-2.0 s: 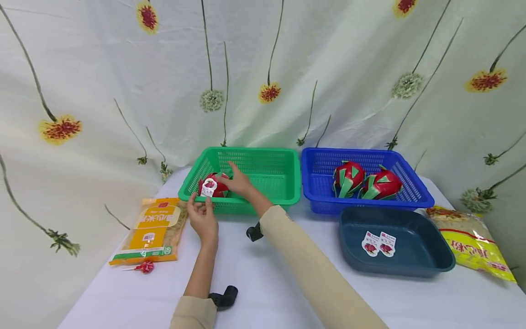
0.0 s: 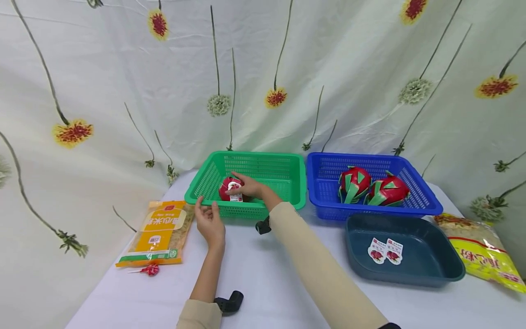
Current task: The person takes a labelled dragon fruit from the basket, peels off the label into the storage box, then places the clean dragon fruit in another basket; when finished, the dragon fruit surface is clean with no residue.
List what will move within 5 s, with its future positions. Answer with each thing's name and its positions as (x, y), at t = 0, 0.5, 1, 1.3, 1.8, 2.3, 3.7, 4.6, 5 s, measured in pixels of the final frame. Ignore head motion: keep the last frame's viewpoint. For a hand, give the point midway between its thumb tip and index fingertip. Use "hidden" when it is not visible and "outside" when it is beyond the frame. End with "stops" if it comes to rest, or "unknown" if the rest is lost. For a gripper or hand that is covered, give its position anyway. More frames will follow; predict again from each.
red dragon fruit with green scales: (233, 189) (244, 180) (279, 198) (305, 260) (305, 264) (300, 259) (295, 248) (289, 247) (291, 247)
white and red fruit label: (235, 191) (248, 180) (293, 207) (322, 268) (318, 263) (313, 254) (304, 254) (299, 249) (300, 249)
left hand: (198, 198) (198, 198) (198, 196) (199, 195) (199, 195) (199, 195) (286, 250) (282, 247) (283, 247)
right hand: (220, 182) (232, 167) (268, 194) (292, 256) (293, 255) (296, 247) (295, 244) (297, 237) (299, 238)

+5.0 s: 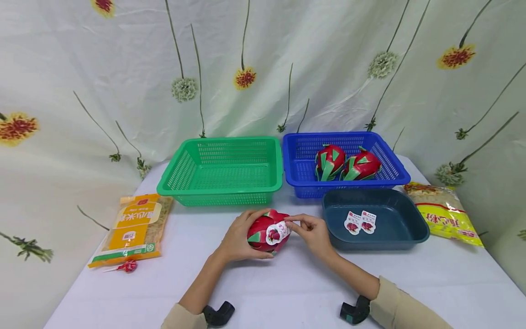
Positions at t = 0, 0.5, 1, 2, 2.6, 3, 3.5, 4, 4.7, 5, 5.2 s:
red dragon fruit with green scales: (269, 231) (271, 231) (271, 231) (272, 231) (272, 231) (272, 230) (272, 231) (272, 230) (274, 227) (305, 173) (328, 146)
white and red fruit label: (277, 233) (278, 235) (323, 226) (381, 222) stops
left hand: (261, 232) (262, 231) (263, 232) (263, 232) (264, 231) (264, 231) (263, 231) (263, 231) (263, 225) (290, 174) (316, 148)
right hand: (276, 222) (280, 231) (328, 214) (365, 213) (363, 219) (365, 221) (365, 222) (376, 192) (376, 170) stops

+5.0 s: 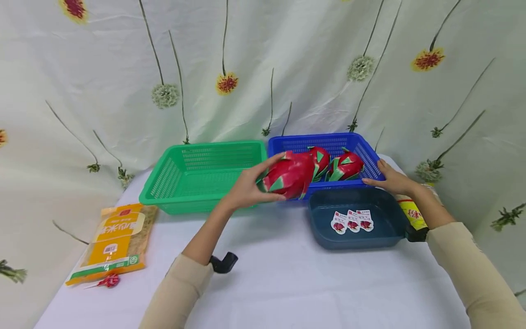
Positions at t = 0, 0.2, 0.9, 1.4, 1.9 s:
red dragon fruit with green scales: (289, 175) (311, 148) (327, 167) stops
left hand: (275, 177) (299, 150) (316, 165) stops

